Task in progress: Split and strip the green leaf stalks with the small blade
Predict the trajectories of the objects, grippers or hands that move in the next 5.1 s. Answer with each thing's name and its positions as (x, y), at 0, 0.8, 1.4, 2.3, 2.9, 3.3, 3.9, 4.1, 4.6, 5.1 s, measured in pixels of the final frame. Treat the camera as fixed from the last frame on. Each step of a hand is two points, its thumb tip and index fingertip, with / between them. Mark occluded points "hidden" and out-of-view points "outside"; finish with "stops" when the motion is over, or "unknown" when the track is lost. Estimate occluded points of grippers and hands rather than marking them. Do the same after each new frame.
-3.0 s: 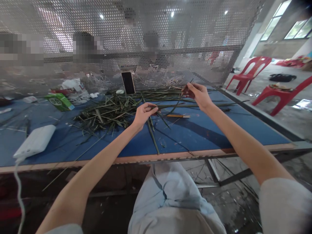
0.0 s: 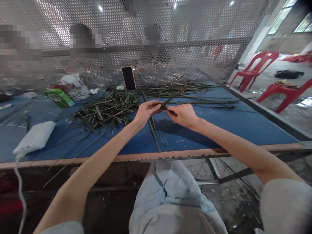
knotted green leaf strip: (163, 106) (163, 107) (152, 102) (161, 106) (157, 103) (158, 104) (161, 106) (163, 106) (164, 114) (166, 124)
small gold-colored blade tool: (173, 113) (173, 113) (175, 114) (176, 112) (176, 112) (174, 110) (175, 112) (176, 112) (177, 119) (175, 126)
left hand: (162, 106)/(163, 103) (162, 107)/(163, 104) (149, 102)/(150, 94) (159, 106)/(159, 104) (156, 102)/(155, 100) (156, 102)/(156, 100) (160, 105)/(159, 103) (162, 107)/(161, 104) (163, 113)/(162, 111) (164, 123)/(166, 122)
right hand: (167, 111)/(170, 114) (167, 111)/(171, 114) (194, 116)/(177, 126) (165, 108)/(164, 117) (171, 111)/(170, 110) (168, 110)/(167, 110) (167, 110)/(168, 114) (168, 111)/(168, 111) (171, 117)/(170, 117) (172, 128)/(171, 128)

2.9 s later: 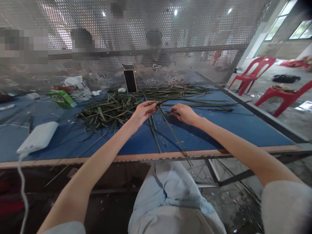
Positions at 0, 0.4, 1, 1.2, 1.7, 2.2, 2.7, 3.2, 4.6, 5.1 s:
knotted green leaf strip: (158, 105) (159, 106) (162, 108) (164, 108) (165, 115) (166, 125) (167, 125) (166, 125) (166, 122) (165, 121)
small gold-colored blade tool: (176, 114) (175, 112) (176, 114) (176, 114) (176, 119) (174, 126) (174, 125) (173, 125) (173, 122) (173, 120)
left hand: (157, 104)/(156, 103) (157, 105)/(157, 103) (161, 107)/(160, 105) (163, 109)/(162, 106) (164, 115)/(163, 113) (165, 125)/(166, 123) (165, 124)/(166, 123) (165, 123)/(165, 123) (165, 120)/(164, 121) (164, 119)/(163, 121)
right hand: (172, 113)/(170, 112) (169, 112)/(168, 112) (168, 112)/(169, 115) (169, 113)/(168, 113) (172, 119)/(171, 119) (173, 129)/(171, 129) (173, 129)/(172, 130) (172, 129)/(171, 129) (171, 126)/(170, 128) (171, 124)/(170, 126)

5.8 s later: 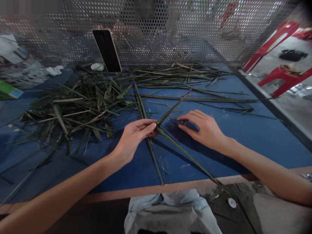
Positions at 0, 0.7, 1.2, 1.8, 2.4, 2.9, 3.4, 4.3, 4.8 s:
knotted green leaf strip: (158, 127) (156, 124) (157, 126) (157, 128) (165, 136) (157, 127) (161, 131) (164, 134) (168, 139)
small gold-colored blade tool: (188, 125) (194, 132) stops
left hand: (157, 124)/(158, 122) (157, 124)/(155, 121) (157, 125)/(156, 123) (158, 126)/(157, 125) (167, 135)/(166, 132) (158, 124)/(157, 124) (160, 128)/(161, 128) (164, 133)/(163, 130) (167, 140)/(167, 134)
right hand: (181, 126)/(179, 123) (182, 137)/(182, 137) (198, 139)/(194, 146) (184, 138)/(173, 142) (175, 146)/(168, 140) (208, 115)/(200, 128) (177, 149)/(182, 157) (175, 147)/(185, 157) (176, 145)/(188, 155)

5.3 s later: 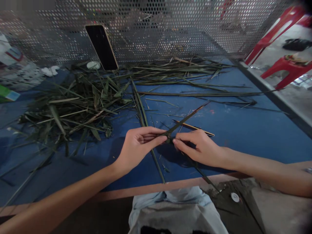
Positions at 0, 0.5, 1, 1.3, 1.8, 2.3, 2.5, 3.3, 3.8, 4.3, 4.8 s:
knotted green leaf strip: (169, 136) (170, 137) (170, 139) (170, 139) (170, 140) (169, 140) (169, 140) (163, 128) (167, 131) (170, 140) (171, 141)
left hand: (168, 139)/(166, 133) (169, 139)/(167, 135) (169, 143)/(167, 136) (170, 143)/(168, 137) (169, 144)/(168, 138) (169, 144)/(169, 139) (169, 145)/(169, 139) (163, 130)/(160, 125) (167, 132)/(165, 127) (172, 143)/(170, 138) (173, 146)/(171, 141)
right hand: (175, 142)/(181, 151) (173, 145)/(179, 151) (174, 147)/(176, 150) (174, 146)/(175, 149) (175, 146)/(177, 149) (175, 145)/(177, 149) (175, 146)/(177, 148) (173, 147)/(174, 150) (173, 144)/(175, 146) (174, 127)/(173, 134) (180, 113)/(176, 117)

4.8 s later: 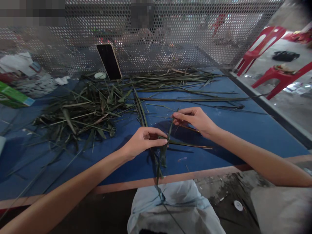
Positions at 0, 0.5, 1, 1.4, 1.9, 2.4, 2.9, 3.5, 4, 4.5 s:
knotted green leaf strip: (168, 139) (169, 144) (168, 139) (161, 131) (159, 126) (185, 90) (165, 99) (155, 125) (151, 120) (153, 123)
small gold-colored blade tool: (189, 129) (189, 129) (189, 129) (189, 129) (189, 129) (189, 129) (189, 129) (189, 129) (182, 121) (175, 134)
left hand: (169, 142)/(168, 139) (170, 145)/(170, 142) (168, 141)/(168, 137) (162, 133)/(163, 129) (158, 126)/(156, 123) (153, 122)/(154, 114) (132, 108)/(142, 117) (161, 128)/(161, 127) (153, 122)/(155, 124) (158, 127)/(159, 127)
right hand: (175, 114)/(172, 118) (193, 92)/(192, 95) (200, 88)/(199, 91) (202, 84)/(198, 85) (177, 128)/(168, 126) (191, 95)/(188, 98) (178, 114)/(179, 119) (164, 146)/(168, 146) (176, 125)/(181, 118) (172, 133)/(172, 137)

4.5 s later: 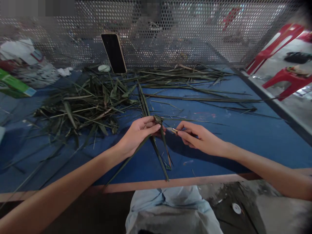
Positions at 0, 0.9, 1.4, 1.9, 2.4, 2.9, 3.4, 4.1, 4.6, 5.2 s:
knotted green leaf strip: (159, 121) (163, 125) (162, 127) (163, 129) (163, 130) (163, 132) (163, 128) (164, 133) (165, 135) (160, 123)
small gold-colored blade tool: (184, 135) (180, 136) (179, 137) (179, 137) (181, 139) (182, 139) (181, 138) (181, 140) (181, 140) (184, 133)
left hand: (164, 125)/(165, 126) (168, 131)/(171, 130) (168, 130)/(169, 136) (168, 132)/(166, 139) (170, 135)/(165, 141) (171, 137)/(164, 143) (170, 133)/(167, 140) (170, 135)/(167, 142) (169, 133)/(167, 143) (164, 124)/(162, 132)
right hand: (179, 133)/(178, 137) (175, 134)/(177, 142) (174, 136)/(176, 143) (174, 137)/(174, 144) (174, 140)/(172, 145) (174, 141)/(171, 146) (174, 138)/(173, 146) (174, 142)/(172, 148) (174, 143)/(173, 150) (179, 136)/(180, 134)

